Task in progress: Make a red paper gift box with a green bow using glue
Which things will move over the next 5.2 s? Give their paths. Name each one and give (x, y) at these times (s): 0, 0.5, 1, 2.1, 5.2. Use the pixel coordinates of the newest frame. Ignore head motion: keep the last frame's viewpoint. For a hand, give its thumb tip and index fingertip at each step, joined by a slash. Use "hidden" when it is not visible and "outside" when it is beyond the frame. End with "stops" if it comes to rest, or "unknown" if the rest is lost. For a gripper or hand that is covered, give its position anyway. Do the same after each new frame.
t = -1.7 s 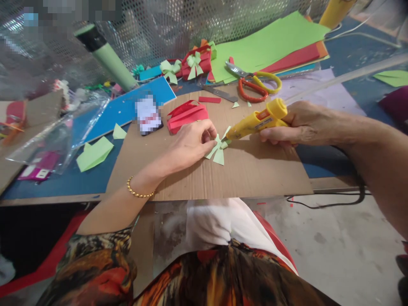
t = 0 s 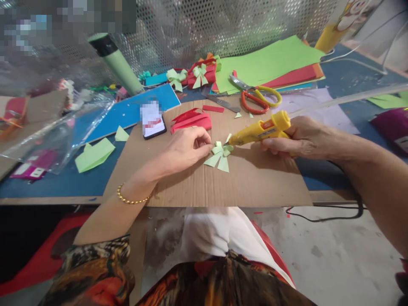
yellow hot glue gun: (266, 128) (263, 133) (264, 134) (273, 117) (295, 170)
scissors with red and yellow handles: (252, 93) (252, 93) (252, 93) (252, 93) (317, 176)
left hand: (210, 146)/(209, 149) (215, 156)/(214, 156) (216, 156)/(213, 157) (203, 140)/(202, 140) (229, 157)/(223, 158)
right hand: (256, 145)/(279, 155) (255, 150)/(279, 152) (254, 151)/(279, 154) (272, 129)/(276, 131) (314, 209)/(294, 178)

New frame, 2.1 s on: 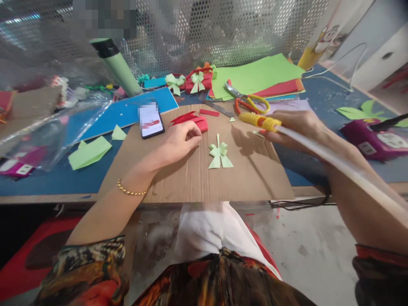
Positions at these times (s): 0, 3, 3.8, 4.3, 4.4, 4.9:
yellow hot glue gun: (263, 122) (279, 165) stops
light green paper bow: (219, 154) (219, 154) (227, 152) (225, 152) (225, 154) (225, 172)
scissors with red and yellow handles: (245, 99) (308, 181) (330, 207) (321, 205) (326, 204) (321, 219)
left hand: (200, 141)/(199, 141) (224, 158)/(219, 159) (225, 158)/(216, 161) (217, 160)/(213, 167) (216, 163)/(212, 169) (228, 186)/(207, 184)
right hand: (262, 133)/(266, 135) (294, 197)/(280, 175) (305, 218)/(297, 197) (308, 218)/(293, 200) (315, 218)/(294, 198) (295, 247)/(291, 203)

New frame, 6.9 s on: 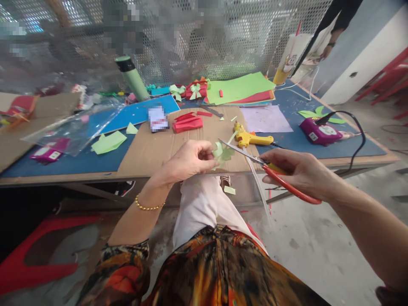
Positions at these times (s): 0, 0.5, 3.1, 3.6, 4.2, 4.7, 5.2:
yellow hot glue gun: (245, 137) (245, 137) hidden (226, 135) (228, 136) (224, 135) (227, 134)
light green paper bow: (222, 153) (217, 148) (205, 148) stops
scissors with red and yellow handles: (274, 141) (276, 126) (248, 124) stops
left hand: (222, 165)/(210, 163) (218, 161)/(206, 158) (198, 144)/(202, 143) (197, 145)/(202, 142) stops

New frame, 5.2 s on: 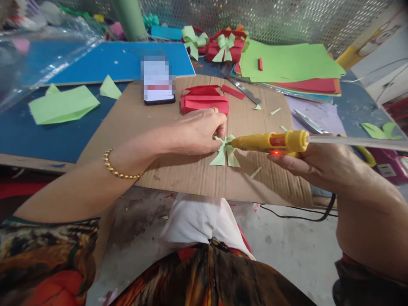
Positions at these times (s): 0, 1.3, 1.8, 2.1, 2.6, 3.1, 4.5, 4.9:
yellow hot glue gun: (277, 142) (301, 114) (277, 129) stops
light green paper bow: (226, 150) (227, 150) (227, 150) (227, 150) (231, 137) (234, 131) (231, 135) (229, 136)
left hand: (210, 143)/(218, 141) (215, 132)/(217, 134) (209, 142)/(214, 141) (210, 139)/(214, 140) (245, 132)/(220, 133) (229, 131)/(223, 135) (224, 136)/(224, 143) (226, 138)/(222, 142)
right hand: (273, 158)/(269, 160) (279, 127)/(294, 148) (288, 126)/(278, 120) (234, 133)/(242, 141) (240, 120)/(245, 128) (241, 119)/(240, 121) (237, 130)/(233, 125) (231, 123)/(233, 129)

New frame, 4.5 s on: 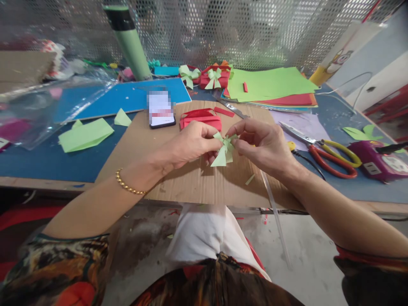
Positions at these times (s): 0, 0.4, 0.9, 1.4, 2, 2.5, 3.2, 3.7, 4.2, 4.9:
light green paper bow: (225, 148) (223, 149) (221, 150) (220, 151) (223, 150) (221, 145) (209, 138) (210, 139) (212, 144) (212, 144)
left hand: (219, 150)/(218, 155) (221, 151)/(217, 155) (219, 149)/(215, 151) (222, 147)/(210, 150) (220, 149)/(214, 152) (221, 145)/(211, 147) (198, 141)/(202, 143) (194, 136)/(203, 135) (189, 130)/(198, 129) (202, 129)/(211, 135)
right hand: (230, 144)/(226, 140) (223, 139)/(226, 143) (228, 141)/(222, 145) (230, 145)/(222, 148) (236, 137)/(228, 140) (240, 118)/(250, 123) (256, 173)/(254, 181) (240, 156)/(237, 160) (275, 94)/(296, 112) (258, 117)/(250, 114)

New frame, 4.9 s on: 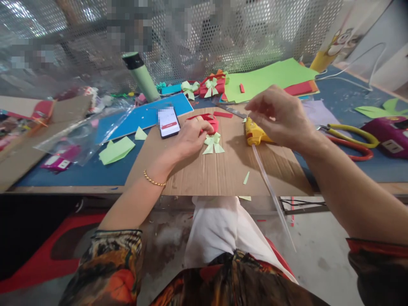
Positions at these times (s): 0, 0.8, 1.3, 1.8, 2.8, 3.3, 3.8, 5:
yellow hot glue gun: (256, 133) (271, 115) (241, 116) (235, 121) (236, 124) (236, 124) (236, 126) hidden
left hand: (204, 133)/(213, 136) (198, 131)/(203, 132) (206, 148)/(201, 148) (208, 147)/(204, 148) (207, 148)/(204, 147) (208, 148)/(205, 148) (208, 148)/(203, 149) (198, 136)/(200, 141)
right hand: (250, 114)/(243, 113) (272, 127)/(269, 123) (235, 125)/(247, 136) (228, 129)/(246, 139) (230, 132)/(247, 141) (232, 134)/(253, 140) (232, 135)/(255, 141) unknown

